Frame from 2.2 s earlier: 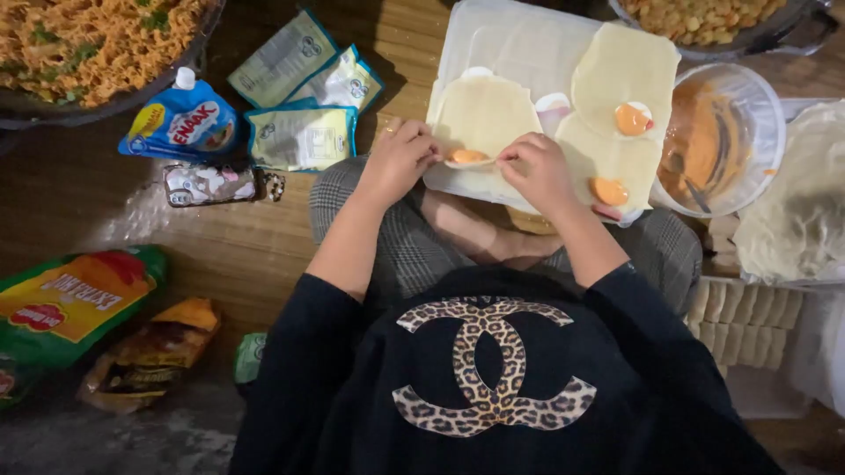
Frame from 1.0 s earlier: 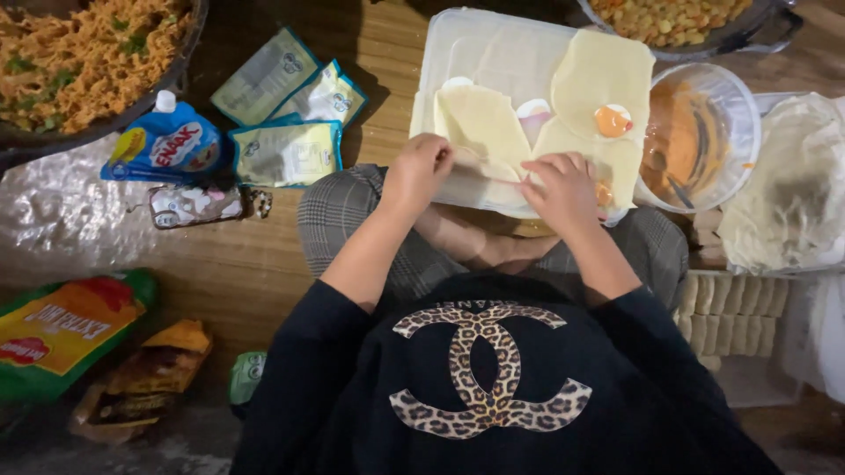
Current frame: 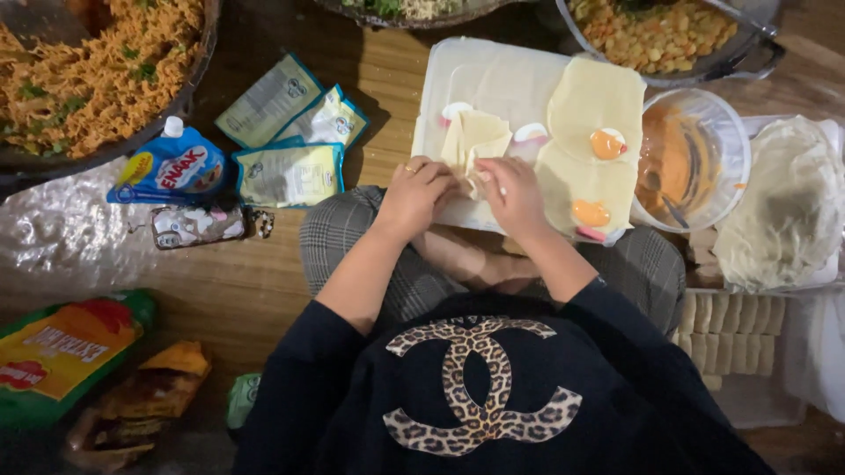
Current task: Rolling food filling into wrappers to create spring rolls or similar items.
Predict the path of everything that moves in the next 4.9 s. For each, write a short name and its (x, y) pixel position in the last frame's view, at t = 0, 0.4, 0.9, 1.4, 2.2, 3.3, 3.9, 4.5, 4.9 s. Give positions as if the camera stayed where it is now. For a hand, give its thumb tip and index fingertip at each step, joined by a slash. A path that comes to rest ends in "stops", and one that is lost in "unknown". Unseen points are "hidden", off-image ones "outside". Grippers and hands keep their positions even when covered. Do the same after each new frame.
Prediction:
left hand: (455, 192)/(453, 184) (465, 202)/(479, 180) (463, 220)/(472, 194) (470, 212)/(464, 169) (469, 214)/(467, 170) (473, 214)/(467, 172) (472, 213)/(467, 167) (474, 211)/(468, 161) (464, 193)/(463, 186)
right hand: (484, 172)/(476, 165) (478, 150)/(475, 141) (467, 145)/(471, 146) (470, 83)/(457, 89) (492, 67)/(475, 70) (468, 107)/(470, 107) (490, 82)/(474, 74) (488, 83)/(478, 85) (471, 148)/(472, 141)

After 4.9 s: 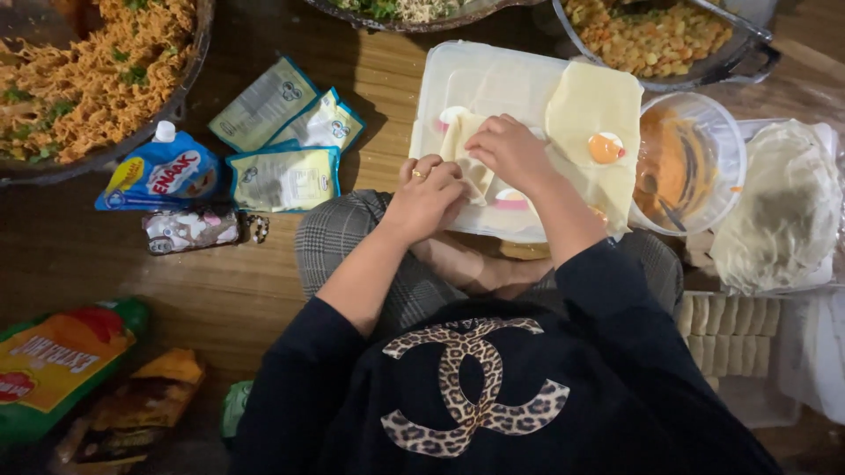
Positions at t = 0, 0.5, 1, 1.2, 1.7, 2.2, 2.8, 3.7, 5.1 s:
pale spring roll wrapper with filling: (469, 158) (475, 153) (476, 154) (475, 151) (471, 155) (471, 153) (474, 154) (482, 137) (501, 113)
left hand: (464, 198)/(462, 192) (462, 194)/(459, 186) (453, 194)/(455, 182) (462, 199)/(460, 188) (469, 209)/(466, 184) (435, 198)/(442, 173) (451, 195)/(450, 177) (456, 134)/(458, 131) (481, 124)/(485, 104)
right hand: (471, 154)/(472, 146) (472, 207)/(482, 188) (468, 204)/(467, 202) (483, 171)/(483, 170) (489, 140)/(494, 137) (453, 205)/(459, 175) (459, 200)/(465, 178) (506, 154)/(504, 146) (513, 135)/(516, 109)

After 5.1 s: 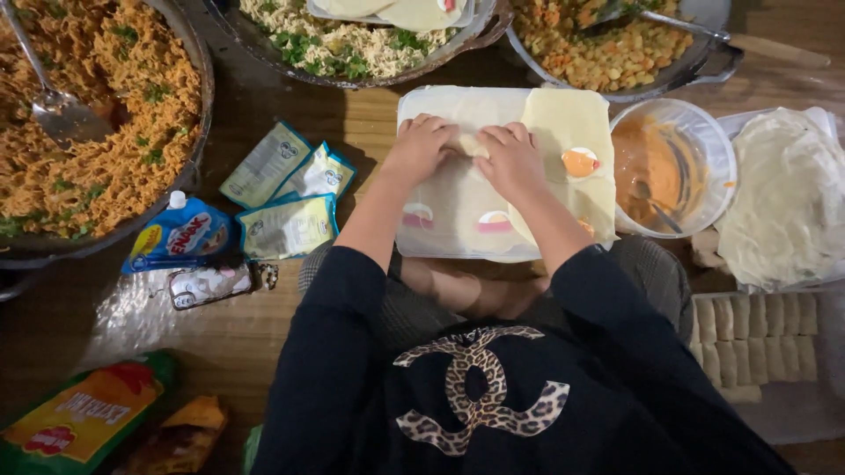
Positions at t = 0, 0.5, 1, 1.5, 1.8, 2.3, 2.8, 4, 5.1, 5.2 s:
pale spring roll wrapper with filling: (467, 142) (495, 203) (556, 212) (673, 293) (798, 334) (791, 399) (776, 387) (801, 379) stops
left hand: (452, 155)/(453, 136) (441, 170)/(506, 171) (480, 184)/(561, 173) (665, 241)/(691, 277) (667, 311)/(640, 299) (513, 267)/(520, 259) (498, 259)/(503, 250) (434, 176)/(421, 154) (564, 153)/(557, 153) (563, 153)/(557, 154)
right hand: (480, 161)/(480, 137) (514, 204)/(521, 148) (560, 294)/(596, 197) (735, 319)/(700, 273) (819, 335)/(811, 326) (816, 398)/(810, 415) (765, 397)/(777, 389) (606, 213)/(616, 203) (613, 147)/(607, 145) (606, 151)/(600, 143)

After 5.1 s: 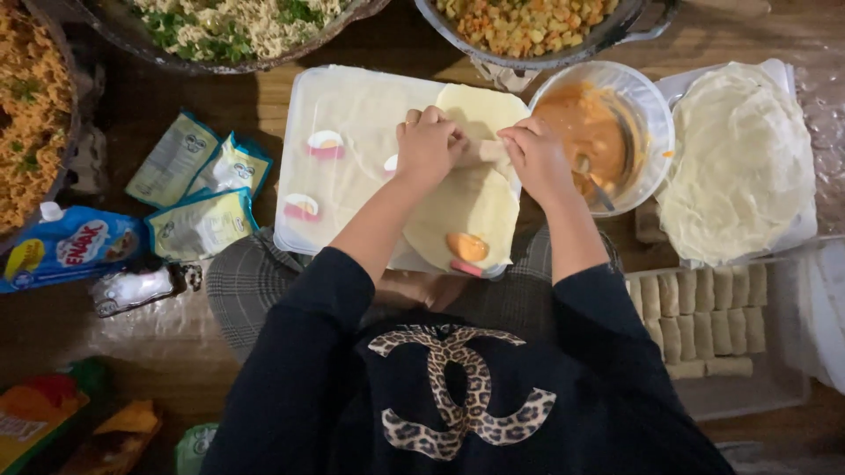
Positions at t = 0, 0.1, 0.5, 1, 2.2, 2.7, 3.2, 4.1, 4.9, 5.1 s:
pale spring roll wrapper with filling: (481, 127) (481, 125) (469, 129) (488, 128) (483, 124) (483, 120) (487, 108) (498, 110) (503, 117) (484, 158)
left hand: (463, 144)/(457, 144) (464, 144)/(459, 144) (421, 171)/(422, 157) (464, 172)/(466, 166) (471, 171)/(473, 141) (470, 144)/(467, 128) (465, 140)/(469, 118) (477, 125)/(478, 105) (507, 143)/(509, 104) (492, 176)/(494, 138)
right hand: (506, 138)/(501, 135) (497, 144)/(491, 135) (466, 167)/(458, 162) (532, 173)/(532, 157) (495, 162)/(495, 152) (497, 156)/(505, 131) (497, 135)/(498, 123) (507, 121)/(504, 102) (517, 103)/(517, 85) (494, 225)/(513, 134)

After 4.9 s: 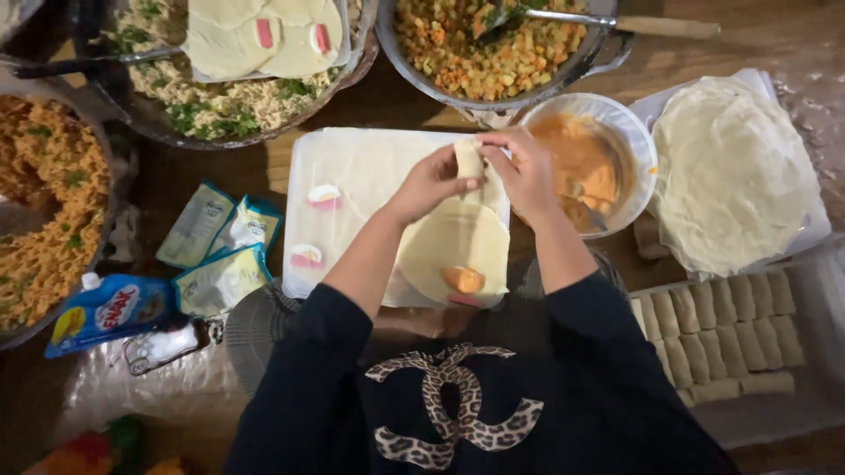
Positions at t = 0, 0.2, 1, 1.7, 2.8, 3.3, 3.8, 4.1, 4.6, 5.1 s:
pale spring roll wrapper with filling: (469, 162) (439, 221) (397, 363) (391, 370) outside (764, 439) (658, 436) stops
pink sausage slice: (466, 300) (466, 300) (466, 300) (466, 300) (466, 300) (466, 300) (466, 300) (466, 300) (461, 289) (451, 283)
left hand: (481, 183)/(480, 148) (463, 217)/(462, 182) (371, 232)/(431, 241) (364, 233)/(447, 223) (311, 300)/(312, 293) (312, 290)/(312, 288) (319, 286)/(321, 278) (419, 298)/(415, 294) (436, 306)/(429, 299) (436, 294)/(432, 289)
right hand: (482, 148)/(481, 133) (463, 262)/(470, 179) (438, 380)/(429, 274) (434, 362)/(423, 258) (808, 396)/(819, 391) (709, 406)/(716, 425) (682, 375)/(701, 383) (502, 303)/(506, 293) (468, 303)/(470, 301) (477, 305)/(477, 298)

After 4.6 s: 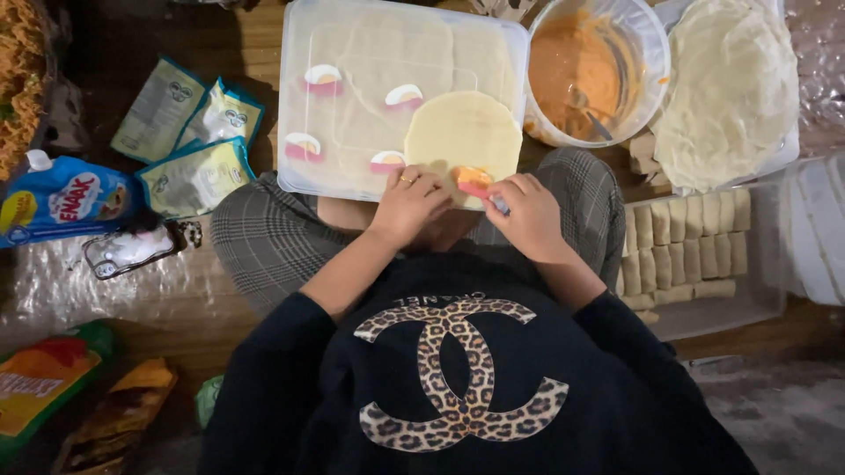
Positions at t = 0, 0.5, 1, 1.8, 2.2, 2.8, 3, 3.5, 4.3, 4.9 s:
left hand: (450, 204)/(444, 197) (452, 192)/(448, 187) (447, 172)/(442, 164) (412, 190)/(410, 179) (447, 188)/(451, 180) (485, 196)/(481, 158) (452, 168)/(441, 144) (451, 162)/(445, 134) (458, 159)/(443, 118) (439, 129)/(424, 94)
right hand: (487, 199)/(491, 196) (498, 201)/(499, 193) (498, 175)/(498, 170) (450, 185)/(434, 174) (514, 157)/(519, 152) (497, 154)/(500, 150) (474, 161)/(476, 158) (479, 134)/(472, 124) (451, 33)/(431, 50) (484, 63)/(474, 64)

